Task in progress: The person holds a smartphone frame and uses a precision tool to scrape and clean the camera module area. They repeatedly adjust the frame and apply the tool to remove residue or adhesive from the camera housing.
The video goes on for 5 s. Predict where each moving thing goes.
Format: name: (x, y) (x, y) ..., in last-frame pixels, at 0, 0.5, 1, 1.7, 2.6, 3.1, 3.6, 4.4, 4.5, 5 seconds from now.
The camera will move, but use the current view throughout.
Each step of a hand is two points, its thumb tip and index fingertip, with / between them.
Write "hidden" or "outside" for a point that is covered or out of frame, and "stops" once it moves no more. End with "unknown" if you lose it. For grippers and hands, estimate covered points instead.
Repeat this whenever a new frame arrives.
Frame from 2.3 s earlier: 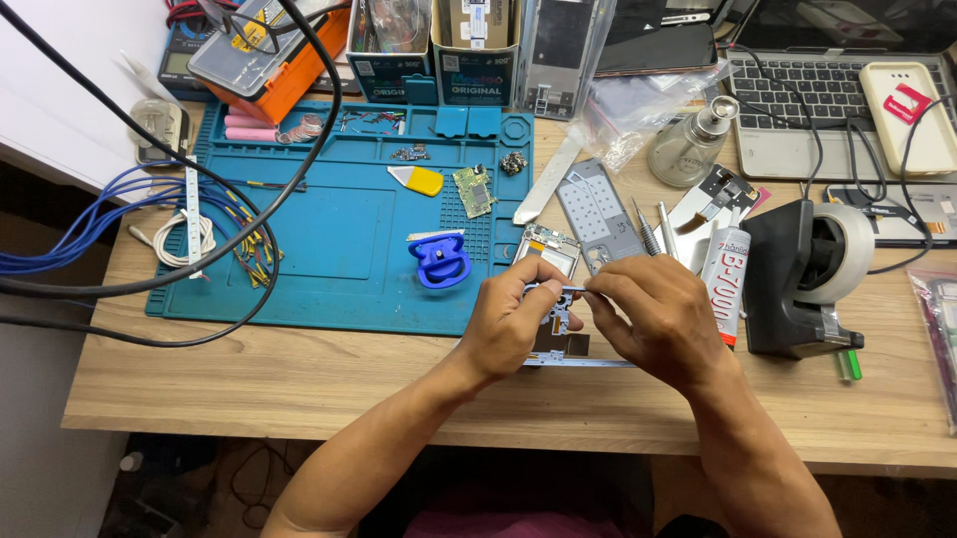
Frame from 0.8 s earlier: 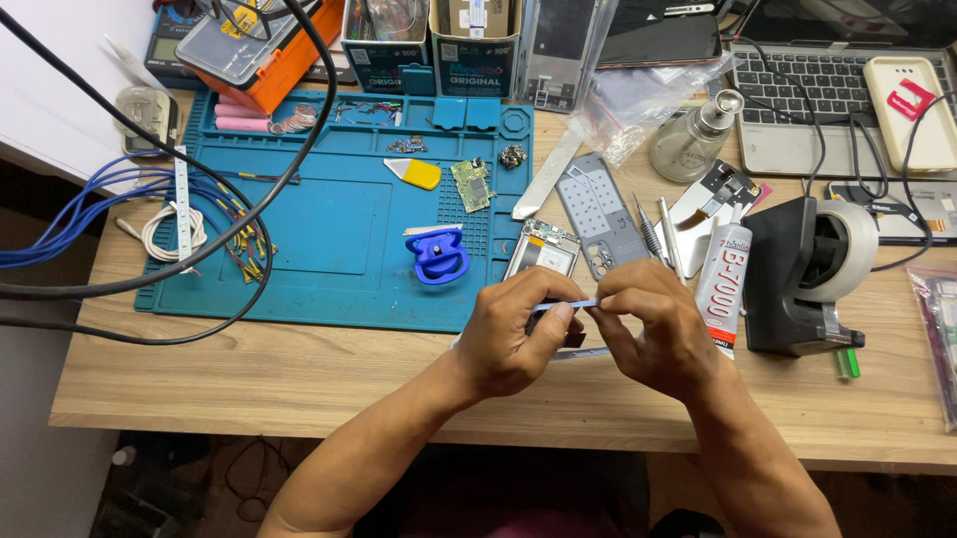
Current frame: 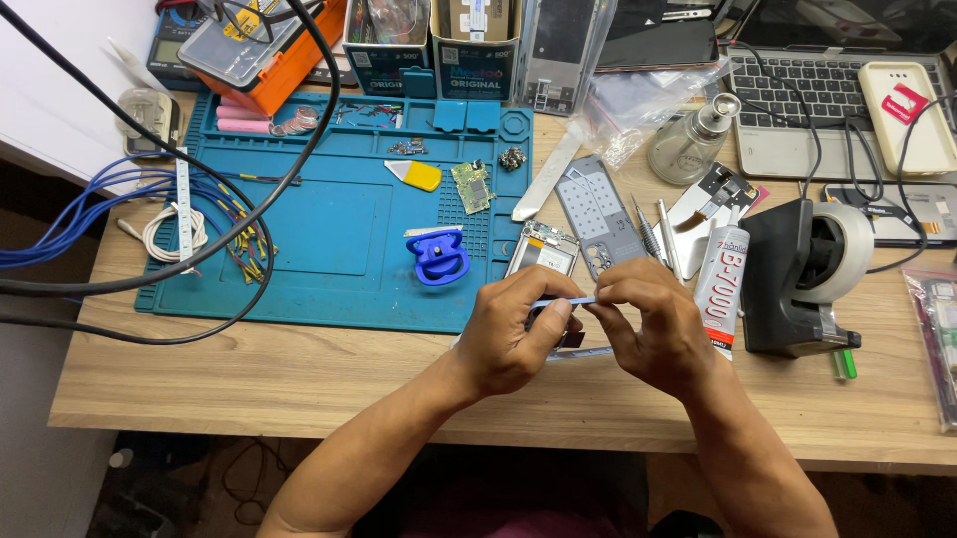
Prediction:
light blue smartphone frame: (580, 326) (583, 327) (587, 328) (581, 329) (580, 332) (594, 322) (598, 294) (604, 254) stops
left hand: (564, 298)/(579, 302) (567, 300)/(584, 303) (564, 292)/(582, 298) (562, 290)/(580, 298) (560, 291)/(575, 299) (553, 272)/(566, 276) (553, 263)/(559, 256) (540, 264)/(536, 234) (540, 265)/(537, 235) (539, 270)/(539, 226)
right hand: (589, 296)/(602, 295) (592, 297)/(603, 297) (584, 299)/(601, 285) (587, 284)/(588, 288) (583, 286)/(586, 290) (615, 287)/(605, 282) (633, 267)/(627, 265) (615, 288)/(610, 301) (615, 286)/(612, 302) (616, 282)/(615, 294)

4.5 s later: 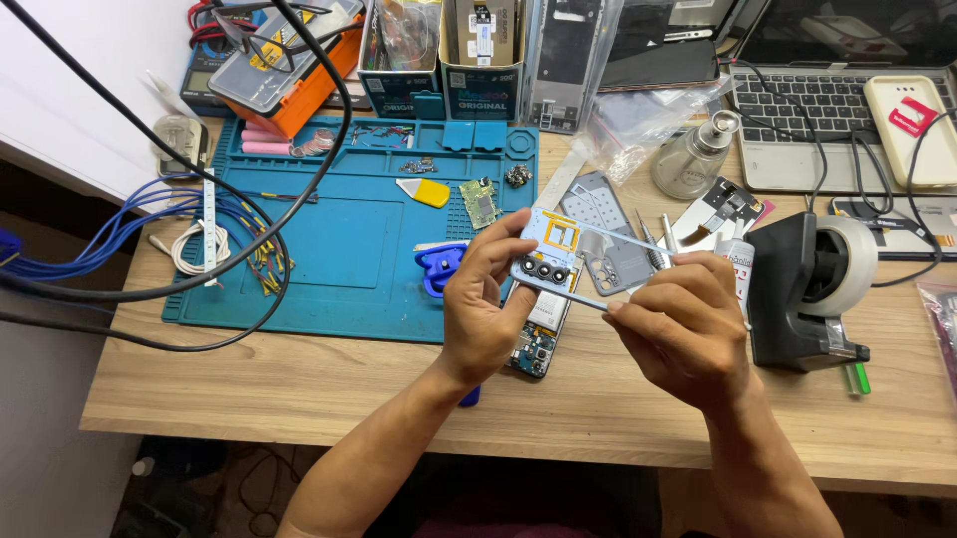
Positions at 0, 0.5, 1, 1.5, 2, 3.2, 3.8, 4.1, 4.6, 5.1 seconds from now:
light blue smartphone frame: (601, 266) (604, 263) (597, 314) (599, 319) (600, 317) (592, 311) (542, 265) (549, 270) (585, 308) (593, 329)
silver precision knife: (668, 238) (668, 238) (668, 238) (668, 238) (668, 238) (668, 238) (668, 238) (676, 245) (785, 260) (678, 272)
left hand: (542, 278)/(538, 248) (540, 282)/(540, 240) (550, 273)/(550, 254) (529, 253)/(555, 254) (529, 249)/(555, 254) (524, 247)/(558, 248) (456, 223)/(488, 210) (464, 228)/(494, 218) (505, 241)/(530, 241) (537, 257)/(564, 260)
right hand: (614, 298)/(611, 313) (616, 294)/(614, 305) (627, 285)/(624, 288) (632, 291)/(624, 287) (631, 287)/(625, 283) (621, 285)/(617, 279) (693, 253)/(692, 245) (683, 262)/(684, 253) (782, 254)/(805, 252) (622, 290)/(626, 278)

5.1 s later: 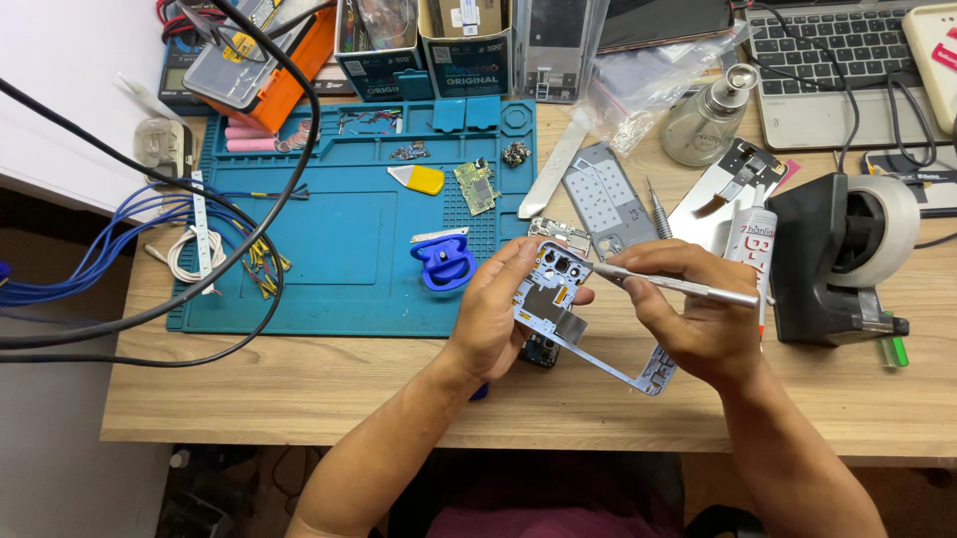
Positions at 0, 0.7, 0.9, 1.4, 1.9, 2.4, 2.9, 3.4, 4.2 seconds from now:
light blue smartphone frame: (598, 318) (595, 315) (596, 320) (592, 324) (592, 324) (583, 324) (588, 332) (589, 338) (587, 327)
silver precision knife: (676, 285) (655, 305) (671, 277) (661, 299) (654, 313) (671, 324) (659, 325) (669, 332) (665, 374)
left hand: (534, 246)/(564, 245) (536, 247)/(569, 244) (537, 247)/(570, 247) (532, 250)/(570, 249) (534, 250)/(568, 248) (551, 260)/(573, 253) (547, 266)/(558, 259) (541, 265)/(555, 260) (542, 260)/(556, 253)
right hand: (627, 278)/(631, 264) (610, 285)/(606, 289) (624, 270)/(620, 260) (605, 284)/(605, 280) (605, 290)/(602, 294) (611, 292)/(606, 293) (608, 297)/(606, 297) (615, 305)/(616, 302) (623, 327)/(606, 336)

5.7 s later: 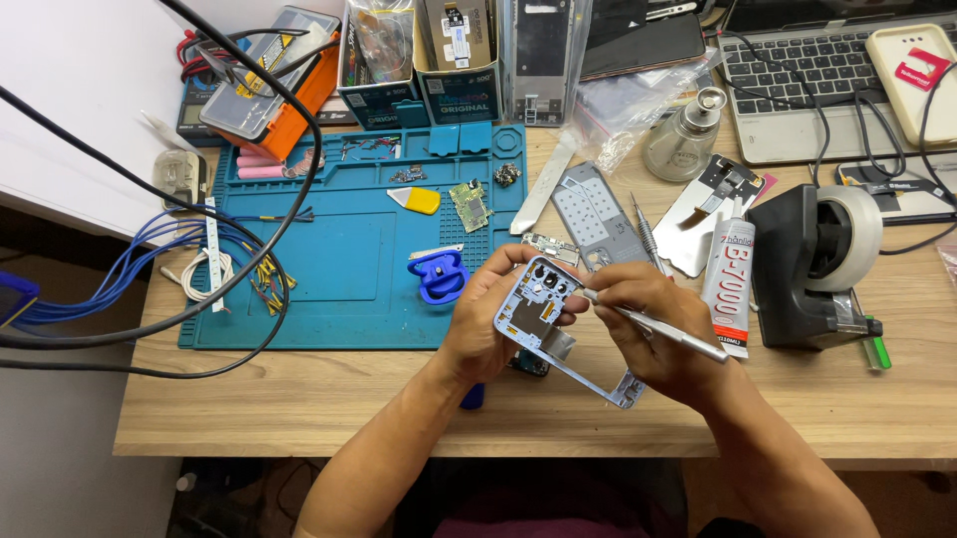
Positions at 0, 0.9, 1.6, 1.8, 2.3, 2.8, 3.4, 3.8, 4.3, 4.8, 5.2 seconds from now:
light blue smartphone frame: (577, 332) (582, 343) (585, 350) (579, 350) (579, 348) stops
silver precision knife: (653, 324) (665, 310) (655, 335) (668, 320) (676, 320) (674, 327) (643, 365) (662, 334) (664, 342) (654, 354) (678, 319)
left hand: (529, 269)/(545, 261) (559, 297)/(556, 268) (553, 298)/(552, 284) (551, 301)/(552, 284) (544, 299)/(551, 279) (542, 296)/(553, 278) (540, 293)/(546, 273) (541, 294)/(545, 273) (533, 293)/(545, 273) (537, 297)/(543, 278) (544, 303)/(549, 282)
right hand: (600, 303)/(603, 301) (603, 293)/(612, 296) (599, 313)/(605, 316) (601, 306)/(609, 306) (608, 309)/(614, 306) (607, 310)/(615, 309) (597, 323)/(593, 324) (602, 311)/(607, 309) (606, 315)/(610, 317) (594, 323)/(597, 323) (603, 304)/(611, 301)

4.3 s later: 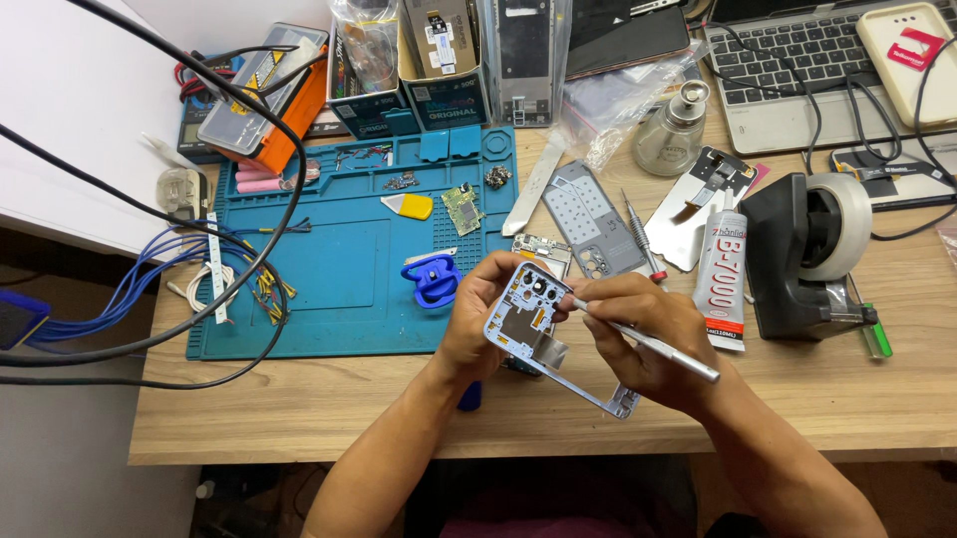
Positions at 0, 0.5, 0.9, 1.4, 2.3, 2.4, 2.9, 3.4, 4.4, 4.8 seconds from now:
light blue smartphone frame: (567, 339) (567, 343) (570, 343) (583, 347) (579, 330) (583, 328) (594, 317) (587, 311) (593, 324) (612, 337)
silver precision knife: (646, 339) (635, 352) (659, 315) (661, 317) (659, 313) (665, 311) (672, 300) (662, 294) (671, 299) (679, 302)
left hand: (519, 295)/(532, 274) (522, 299)/(529, 279) (530, 305)/(536, 283) (535, 310)/(537, 291) (520, 303)/(519, 280) (530, 301)/(529, 277) (513, 281)/(526, 261) (518, 271)/(523, 251) (512, 276)/(530, 277) (521, 299)/(546, 297)
right hand: (588, 315)/(592, 316) (576, 323)/(579, 323) (585, 304)/(593, 300) (588, 306)/(597, 303) (610, 297)/(610, 277) (618, 289)/(615, 283) (621, 291)/(631, 281) (616, 287)/(622, 274) (620, 293)/(626, 279) (624, 301)/(628, 287)

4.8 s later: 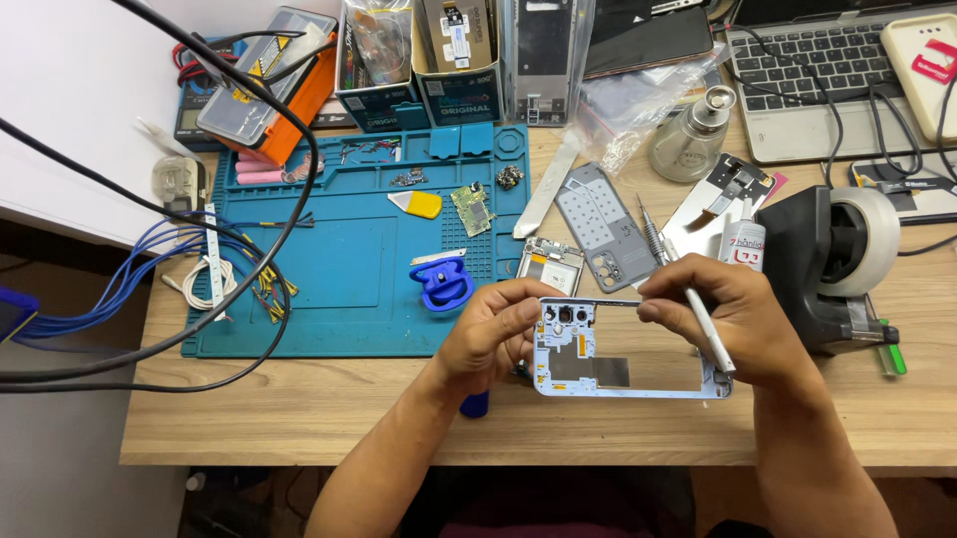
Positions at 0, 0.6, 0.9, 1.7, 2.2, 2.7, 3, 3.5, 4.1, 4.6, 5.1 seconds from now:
light blue smartphone frame: (631, 348) (630, 340) (630, 338) (634, 339) (632, 328) (611, 328) (609, 336) (603, 332) (600, 337) (596, 336) (591, 331)
silver precision knife: (701, 314) (711, 310) (705, 303) (695, 303) (704, 297) (724, 286) (715, 317) (693, 311) (676, 312) (669, 317) (630, 362)
left hand: (539, 307)/(563, 304) (541, 301)/(560, 299) (537, 297)/(549, 293) (536, 294)/(538, 306) (531, 289)/(541, 277) (541, 285)/(547, 265) (547, 289)/(554, 275) (545, 279)/(549, 257) (546, 278)/(549, 262) (547, 280)/(552, 266) (542, 276)/(546, 261)
right hand: (644, 311)/(648, 296) (652, 306)/(658, 293) (650, 301)/(652, 290) (643, 303)/(634, 298) (651, 292)/(642, 283) (689, 260)/(672, 226) (644, 312)/(644, 286) (630, 307)/(619, 295) (615, 303)/(610, 305) (611, 305)/(604, 308) (594, 316)/(580, 324)

